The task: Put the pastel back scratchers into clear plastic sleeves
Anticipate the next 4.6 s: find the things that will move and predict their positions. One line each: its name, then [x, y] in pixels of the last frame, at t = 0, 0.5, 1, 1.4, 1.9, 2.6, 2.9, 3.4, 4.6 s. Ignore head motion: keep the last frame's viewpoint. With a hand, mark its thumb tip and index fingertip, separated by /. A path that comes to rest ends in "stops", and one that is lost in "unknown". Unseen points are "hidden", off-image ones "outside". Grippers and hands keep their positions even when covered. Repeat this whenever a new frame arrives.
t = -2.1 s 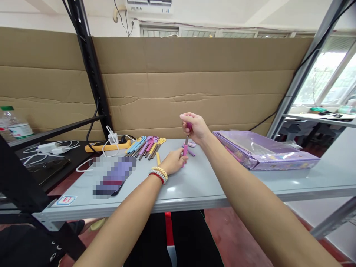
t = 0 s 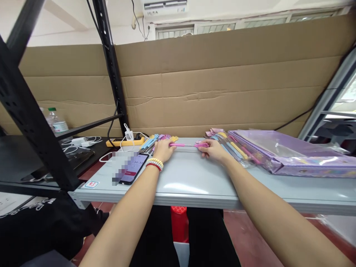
pink telescopic back scratcher: [188, 145] [193, 148] [198, 145] [202, 142] [202, 145] [199, 145] [197, 149] [198, 149] [201, 150]
left hand: [175, 147]/[174, 145] [182, 151]/[179, 152] [187, 149]/[185, 153] [190, 152]/[186, 156] [191, 164]/[183, 163] [193, 159]/[188, 159] [174, 146]/[174, 147] [173, 150]/[169, 150] [158, 141]/[155, 135]
right hand: [196, 150]/[199, 147] [199, 147]/[202, 145] [196, 149]/[195, 145] [199, 139]/[202, 143] [198, 144]/[198, 146] [194, 147]/[195, 148] [196, 147]/[198, 148] [195, 148]/[197, 148] [196, 145]/[197, 140]

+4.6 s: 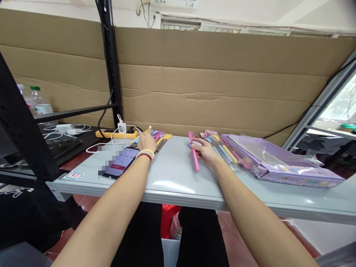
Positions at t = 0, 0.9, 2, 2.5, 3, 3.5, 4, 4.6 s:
pink telescopic back scratcher: [194, 151] [181, 148] [181, 149] [178, 149] [177, 148] [203, 139] [204, 140] [182, 146]
left hand: [152, 137]/[149, 130] [182, 153]/[177, 138] [175, 154]/[174, 152] [178, 150]/[175, 152] [180, 149]/[182, 146] [171, 141]/[170, 143] [166, 140]/[165, 142] [180, 147]/[176, 149]
right hand: [189, 145]/[190, 139] [188, 150]/[187, 142] [193, 149]/[193, 147] [195, 143]/[195, 147] [188, 142]/[191, 146] [248, 135]/[244, 142] [248, 134]/[239, 142] [193, 143]/[194, 147]

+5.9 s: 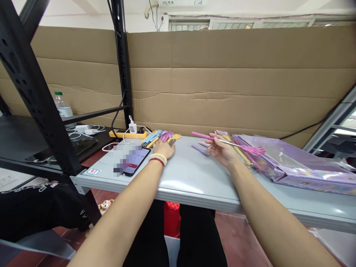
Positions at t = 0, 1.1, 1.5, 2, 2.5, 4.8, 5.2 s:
pink telescopic back scratcher: [227, 142] [211, 143] [204, 151] [192, 149] [191, 146] [178, 142] [177, 141]
left hand: [174, 144]/[167, 143] [175, 149]/[168, 144] [176, 147]/[168, 144] [173, 131]/[176, 141] [182, 132]/[180, 135] [182, 138]/[183, 141] [181, 137]/[183, 141]
right hand: [212, 138]/[211, 136] [203, 141]/[205, 148] [197, 147]/[204, 155] [192, 151]/[196, 160] [191, 149]/[194, 155] unknown

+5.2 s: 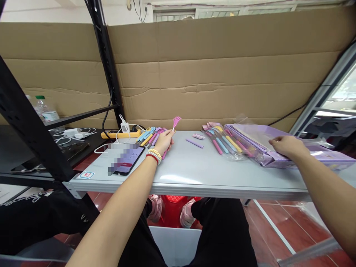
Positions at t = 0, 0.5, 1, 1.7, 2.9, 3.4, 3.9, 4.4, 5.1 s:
pink telescopic back scratcher: [171, 136] [171, 137] [172, 135] [175, 139] [181, 143] [181, 139] [181, 139] [185, 134] [195, 124]
clear plastic sleeve: [256, 133] [295, 86] [171, 124] [185, 125] [201, 131] [198, 128] [197, 126] [202, 122] [210, 112]
left hand: [175, 132]/[177, 136] [175, 132]/[175, 136] [174, 135]/[175, 138] [180, 136]/[177, 140] [184, 145]/[181, 148] [183, 141]/[181, 144] [185, 141]/[181, 145] [186, 138]/[183, 142] [185, 135]/[178, 130]
right hand: [269, 142]/[271, 143] [286, 124]/[287, 119] [178, 141]/[179, 133] [187, 141]/[187, 136] [200, 127]/[204, 126] [199, 124]/[195, 125] [197, 123]/[190, 126] [191, 125]/[189, 128] [182, 134]/[179, 139]

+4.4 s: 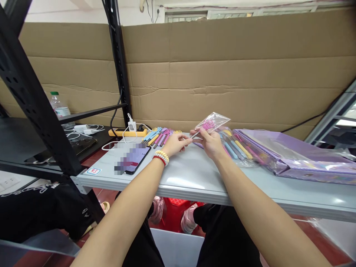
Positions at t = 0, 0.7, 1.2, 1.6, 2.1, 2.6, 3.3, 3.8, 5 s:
pink telescopic back scratcher: [193, 136] [203, 126] [187, 139] [172, 132] [182, 134] [175, 131] [178, 133] [179, 135] [174, 130]
clear plastic sleeve: [211, 125] [220, 114] [179, 121] [159, 127] [171, 128] [169, 127] [175, 130] [177, 132] [171, 128]
left hand: [194, 140]/[189, 144] [193, 137]/[185, 131] unknown
right hand: [199, 127]/[198, 130] [190, 136]/[186, 140] [187, 140]/[187, 148] [187, 148]/[181, 138] [185, 148]/[182, 139] [185, 147]/[184, 141] [182, 147]/[183, 139] [183, 148]/[180, 144] [182, 155]/[179, 144]

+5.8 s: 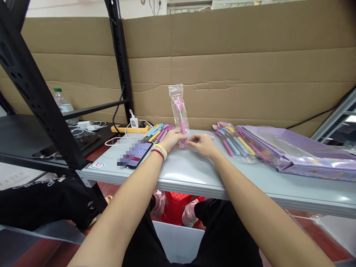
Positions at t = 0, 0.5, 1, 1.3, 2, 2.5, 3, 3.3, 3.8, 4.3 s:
pink telescopic back scratcher: [182, 121] [188, 123] [189, 133] [190, 133] [186, 141] [188, 138] [188, 137] [189, 133] [190, 127] [194, 122]
clear plastic sleeve: [180, 116] [188, 116] [189, 129] [190, 130] [186, 139] [188, 135] [188, 134] [189, 131] [190, 124] [194, 119]
left hand: [193, 136]/[190, 133] [193, 144]/[192, 137] [195, 146]/[192, 143] [196, 147]/[192, 146] [193, 151]/[186, 149] [189, 151]/[187, 150] [196, 150]/[187, 148] [196, 150]/[187, 147] [196, 143]/[190, 143] [196, 141]/[193, 138]
right hand: [186, 143]/[189, 145] [186, 147]/[189, 141] [188, 147]/[192, 146] [187, 148]/[193, 147] [186, 150]/[191, 150] [185, 151]/[192, 150] [187, 150]/[192, 149] [187, 150]/[192, 148] [188, 142]/[193, 143] [188, 138]/[191, 141]

